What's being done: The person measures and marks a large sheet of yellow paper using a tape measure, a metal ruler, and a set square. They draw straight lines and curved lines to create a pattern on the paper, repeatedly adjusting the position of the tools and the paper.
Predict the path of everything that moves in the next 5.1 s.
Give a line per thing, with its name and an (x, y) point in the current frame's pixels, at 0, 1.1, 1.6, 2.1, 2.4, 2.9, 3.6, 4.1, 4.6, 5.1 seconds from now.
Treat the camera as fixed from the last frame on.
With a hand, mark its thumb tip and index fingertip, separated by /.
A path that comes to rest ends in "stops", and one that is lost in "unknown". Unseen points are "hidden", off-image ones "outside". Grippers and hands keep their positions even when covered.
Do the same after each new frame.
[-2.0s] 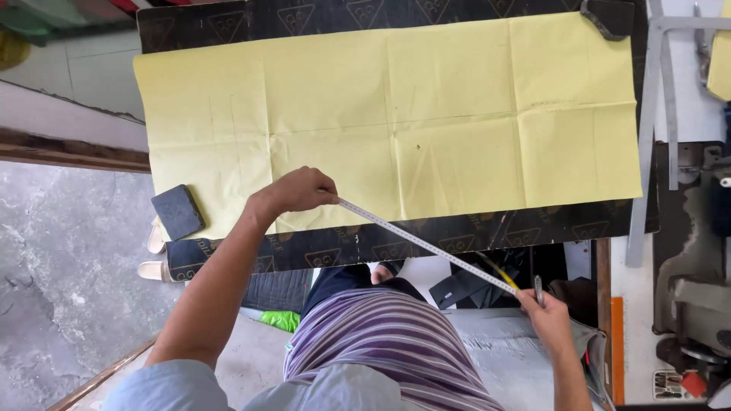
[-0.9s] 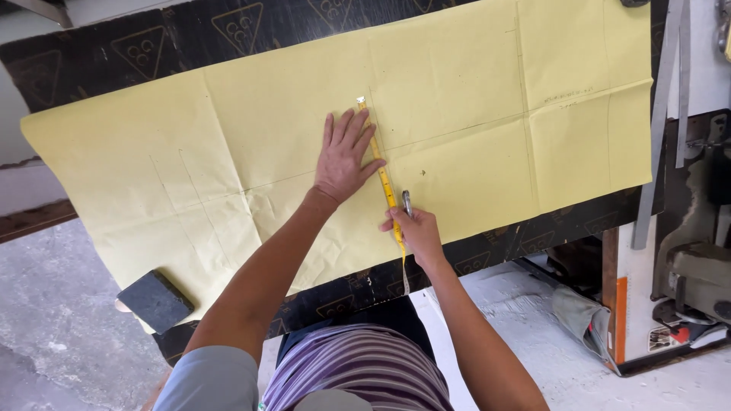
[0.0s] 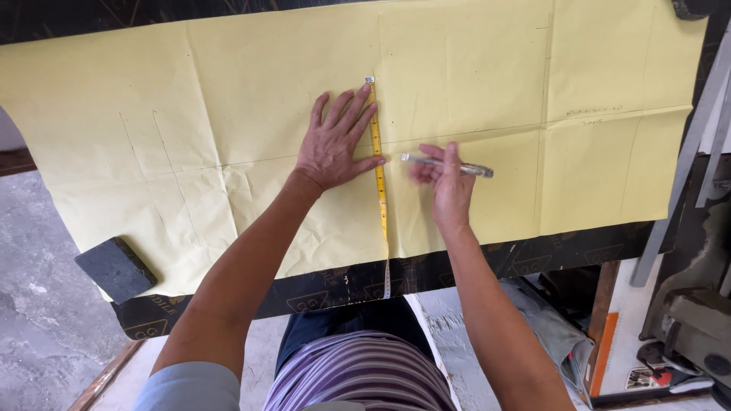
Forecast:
yellow tape measure: (383, 200) (379, 191) (382, 199) (383, 204) (383, 203) (362, 196) (162, 226) stops
silver pen: (451, 166) (411, 64) (442, 194) (429, 207) (427, 208) (408, 236) (219, 294) (182, 294) stops
left hand: (386, 159)/(376, 104) (384, 171)/(372, 101) (383, 169)/(377, 133) (387, 201)/(379, 135) (388, 200)/(380, 134) (367, 209)/(346, 142) (185, 237)/(157, 172) (174, 193)/(159, 157) (169, 189)/(152, 145) (169, 191)/(151, 145)
right hand: (453, 146)/(421, 145) (381, 68)/(377, 69) (409, 182)/(404, 180) (400, 203)/(397, 200) (398, 204)/(396, 201) (402, 219)/(403, 199) (198, 285)/(189, 262) (178, 283)/(165, 264) stops

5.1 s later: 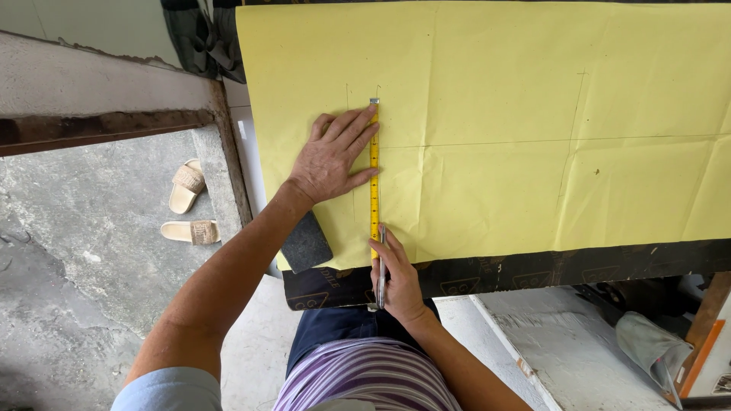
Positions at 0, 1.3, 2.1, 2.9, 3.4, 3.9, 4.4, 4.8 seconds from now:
yellow tape measure: (375, 203) (376, 201) (379, 208) (496, 261) (661, 272) (706, 203) (710, 193) (712, 188)
silver pen: (382, 267) (419, 94) (424, 207) (511, 285) (727, 333) (712, 273) (721, 237) (719, 211)
left hand: (379, 171)/(380, 124) (377, 172)/(378, 117) (378, 198)/(377, 124) (493, 236)/(485, 226) (601, 183)/(632, 174) outside outside (726, 131)/(727, 97)
right hand: (376, 259)/(369, 239) (387, 93)/(384, 93) (395, 201)/(393, 194) (492, 299)/(469, 297) (696, 336)/(686, 347) (689, 275)/(676, 281) (712, 241)/(683, 239) (707, 217)/(693, 223)

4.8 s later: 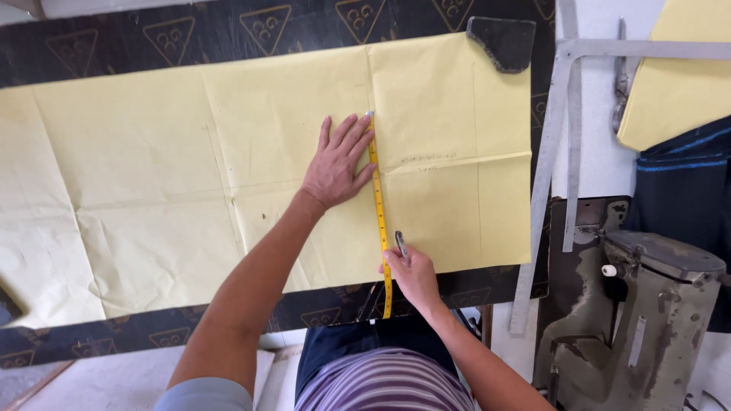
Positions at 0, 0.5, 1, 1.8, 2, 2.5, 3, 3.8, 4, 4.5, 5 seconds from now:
yellow tape measure: (382, 223) (381, 221) (379, 220) (458, 214) (464, 213) (465, 208) (466, 207) (468, 255) (412, 252) (463, 330) (496, 350)
silver pen: (402, 245) (402, 244) (402, 243) (494, 241) (502, 243) (575, 214) (532, 107) (556, 188) (492, 337) (605, 409) outside
left hand: (377, 165)/(373, 131) (380, 184)/(374, 131) (380, 184)/(374, 131) (467, 171)/(465, 120) (476, 172)/(472, 119) (482, 171)/(475, 118) (481, 171)/(477, 117) (493, 208)/(485, 203) (371, 186)/(386, 186) (362, 387)/(371, 361) (240, 338)/(243, 326)
right hand: (382, 253)/(382, 260) (381, 250)/(382, 258) (382, 248)/(382, 255) (469, 244)/(466, 246) (479, 245)/(475, 246) (580, 196)/(531, 202) (496, 103)/(497, 98) (526, 198)/(513, 182) (474, 347)/(465, 366) (583, 381)/(580, 370) outside/(564, 410)

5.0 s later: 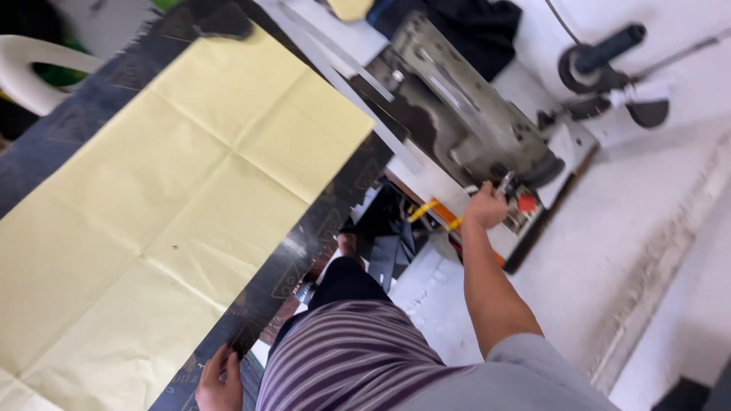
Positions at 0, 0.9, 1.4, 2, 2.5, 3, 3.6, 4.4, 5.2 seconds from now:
silver pen: (505, 184) (399, 134) (352, 148) (264, 175) (143, 194) (141, 169) (138, 163) (108, 128) outside
L-shaped metal set square: (337, 78) (337, 78) (249, 78) (82, 80) (76, 302) (74, 298) (62, 305) (69, 301) (60, 311)
left hand: (234, 356)/(229, 346) (243, 290)/(232, 284) (210, 302)/(190, 303) (109, 339)/(78, 349) (7, 338)/outside (15, 320)/outside (33, 306)/outside (36, 307)/outside (31, 306)/outside
right hand: (492, 188)/(489, 193) (401, 141)/(411, 139) unknown

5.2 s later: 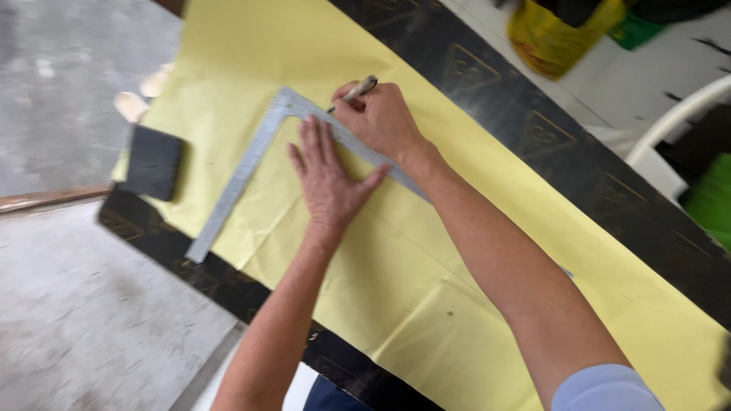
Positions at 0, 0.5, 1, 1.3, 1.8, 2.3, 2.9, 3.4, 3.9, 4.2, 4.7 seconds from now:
silver pen: (354, 92) (586, 209) (399, 139) (329, 95) (308, 85) (454, 287) (458, 366) (468, 372) (500, 365) (342, 232) (288, 205)
L-shaped metal set square: (371, 154) (383, 168) (347, 151) (333, 142) (334, 143) (343, 183) (323, 254) (320, 251) (325, 252) (317, 243) (307, 248)
left hand: (390, 172)/(325, 124) (387, 171)/(322, 125) (368, 166)/(309, 116) (366, 169)/(309, 115) (365, 170)/(308, 116) (359, 200)/(300, 152) (332, 261)/(277, 212) (331, 261)/(276, 211) (332, 258)/(277, 210) (332, 257)/(277, 206) (326, 261)/(268, 207)
right hand: (340, 108)/(340, 110) (535, 207)/(526, 209) (369, 141)/(368, 130) (301, 96)/(301, 85) (287, 87)/(281, 77) (440, 291)/(454, 269) (445, 373)/(459, 361) (454, 380)/(469, 371) (469, 346)/(456, 351) (312, 226)/(313, 221) (268, 208)/(261, 207)

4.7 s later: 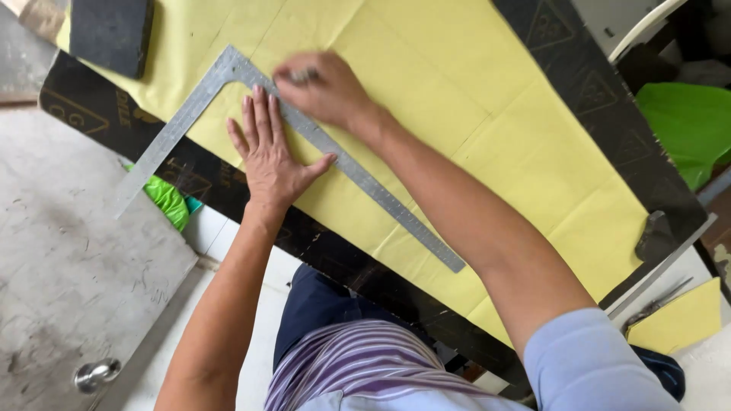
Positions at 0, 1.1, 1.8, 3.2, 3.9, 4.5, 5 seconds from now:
silver pen: (302, 76) (461, 167) (242, 34) (499, 410) (540, 381) (585, 338) (596, 339)
L-shaped metal set square: (314, 135) (319, 133) (304, 113) (493, 312) (644, 352) (640, 331) (640, 331)
long curved metal ruler: (662, 265) (662, 265) (662, 265) (662, 265) (662, 265) (636, 278) (648, 277)
left hand: (337, 147)/(267, 87) (337, 139)/(258, 93) (335, 128)/(257, 86) unknown
right hand: (280, 77)/(270, 79) (439, 162)/(430, 160) (216, 47)/(209, 34) (493, 407)/(495, 406) (534, 377)/(539, 385) (575, 345)/(578, 342) (589, 342)/(594, 344)

